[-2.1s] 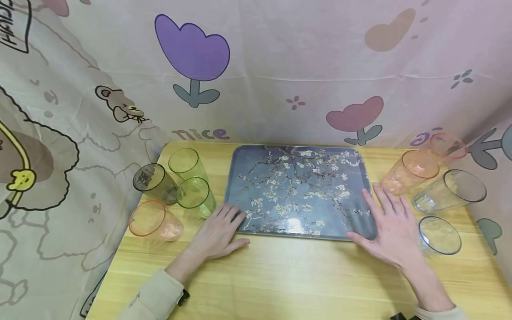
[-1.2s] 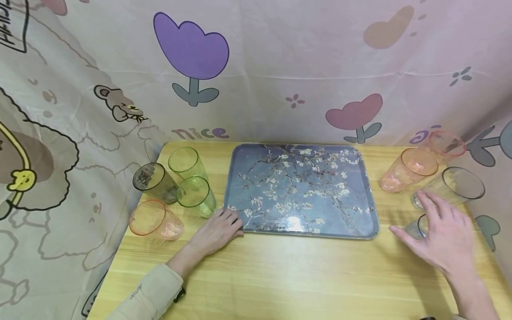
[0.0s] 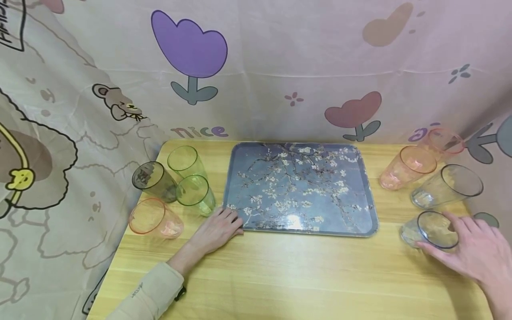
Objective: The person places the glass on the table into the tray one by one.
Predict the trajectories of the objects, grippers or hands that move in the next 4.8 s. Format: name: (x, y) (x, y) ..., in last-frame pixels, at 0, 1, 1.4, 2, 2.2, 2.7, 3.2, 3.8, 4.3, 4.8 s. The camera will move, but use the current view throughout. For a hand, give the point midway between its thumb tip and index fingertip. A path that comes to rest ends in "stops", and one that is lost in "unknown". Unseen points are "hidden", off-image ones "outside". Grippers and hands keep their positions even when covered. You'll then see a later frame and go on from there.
short blue transparent glass: (429, 231) (418, 227) (409, 218) (391, 206) (384, 201) (362, 185) (345, 172) (328, 161) (320, 157) (316, 155)
right hand: (429, 234) (422, 225) (410, 217) (389, 202) (379, 197) (360, 183) (342, 170) (325, 158) (317, 153) (313, 152)

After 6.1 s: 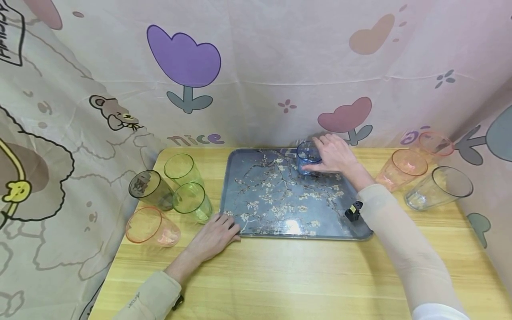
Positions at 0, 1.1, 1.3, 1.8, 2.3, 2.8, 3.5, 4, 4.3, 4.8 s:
right hand: (305, 154) (325, 150) (335, 151) (367, 155) (410, 161) (441, 172) (444, 175) (444, 178) (442, 181) (442, 182)

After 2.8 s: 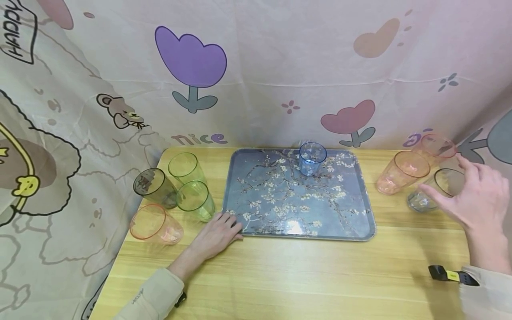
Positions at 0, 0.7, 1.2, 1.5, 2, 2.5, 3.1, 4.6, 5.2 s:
tall clear grey glass: (438, 191) (438, 191) (438, 191) (442, 192) (440, 194) (445, 196) (446, 199) (395, 189) (365, 176)
right hand: (443, 174) (446, 178) (446, 180) (444, 183) (444, 184) (448, 186) (455, 189) (400, 181) (371, 170)

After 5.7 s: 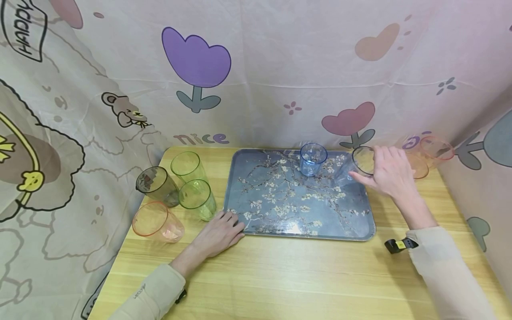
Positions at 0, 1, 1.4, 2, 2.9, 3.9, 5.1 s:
tall clear grey glass: (356, 165) (349, 158) stops
pink transparent glass: (417, 164) (417, 164) (417, 164) (417, 164) (417, 164) (417, 164) (404, 176)
right hand: (359, 160) (349, 151) (348, 152) (346, 150) (356, 143) (404, 149) (405, 166)

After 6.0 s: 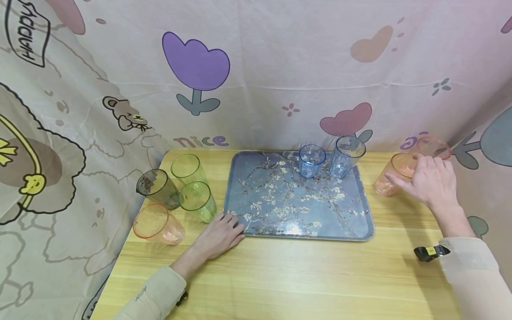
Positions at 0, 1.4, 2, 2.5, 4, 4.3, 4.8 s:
pink transparent glass: (397, 174) (399, 172) (390, 173) (377, 175) (327, 195) (324, 195) (318, 197)
right hand: (402, 166) (408, 167) (400, 168) (385, 170) (328, 189) (321, 192) (313, 194)

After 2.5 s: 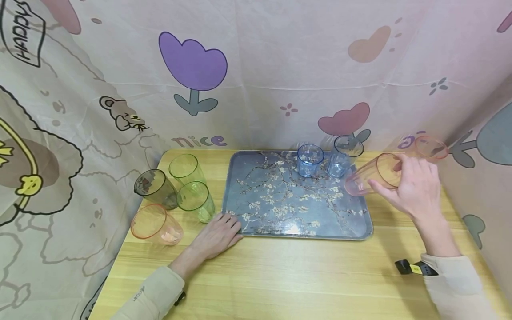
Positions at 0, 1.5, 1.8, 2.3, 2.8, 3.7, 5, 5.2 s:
pink transparent glass: (374, 174) (325, 194) (322, 195) (317, 196) stops
right hand: (383, 169) (326, 189) (319, 191) (312, 193) (307, 193) (319, 185) (394, 153) (400, 150)

